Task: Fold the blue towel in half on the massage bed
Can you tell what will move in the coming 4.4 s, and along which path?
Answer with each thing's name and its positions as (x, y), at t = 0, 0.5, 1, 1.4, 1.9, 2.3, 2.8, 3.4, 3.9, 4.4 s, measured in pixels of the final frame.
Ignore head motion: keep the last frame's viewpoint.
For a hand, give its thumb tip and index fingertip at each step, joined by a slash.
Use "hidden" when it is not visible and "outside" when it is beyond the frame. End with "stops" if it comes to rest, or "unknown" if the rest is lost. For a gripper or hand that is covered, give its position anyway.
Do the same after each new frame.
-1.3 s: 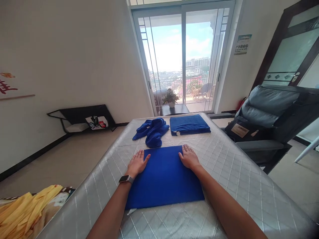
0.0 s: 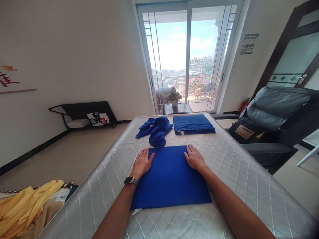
left hand: (153, 155)/(147, 149) (154, 155)/(148, 149) (154, 155)/(147, 149) (154, 156)/(147, 149) (195, 159)/(192, 151) (165, 162)/(161, 154) (155, 164)/(150, 156) (155, 165)/(150, 156) (178, 170)/(175, 158) (179, 168)/(174, 158)
right hand: (185, 153)/(188, 146) (185, 152)/(188, 145) (185, 156)/(190, 149) (185, 157)/(190, 150) (188, 161)/(189, 151) (186, 157)/(190, 150) (186, 157)/(190, 150) (186, 165)/(190, 155) stops

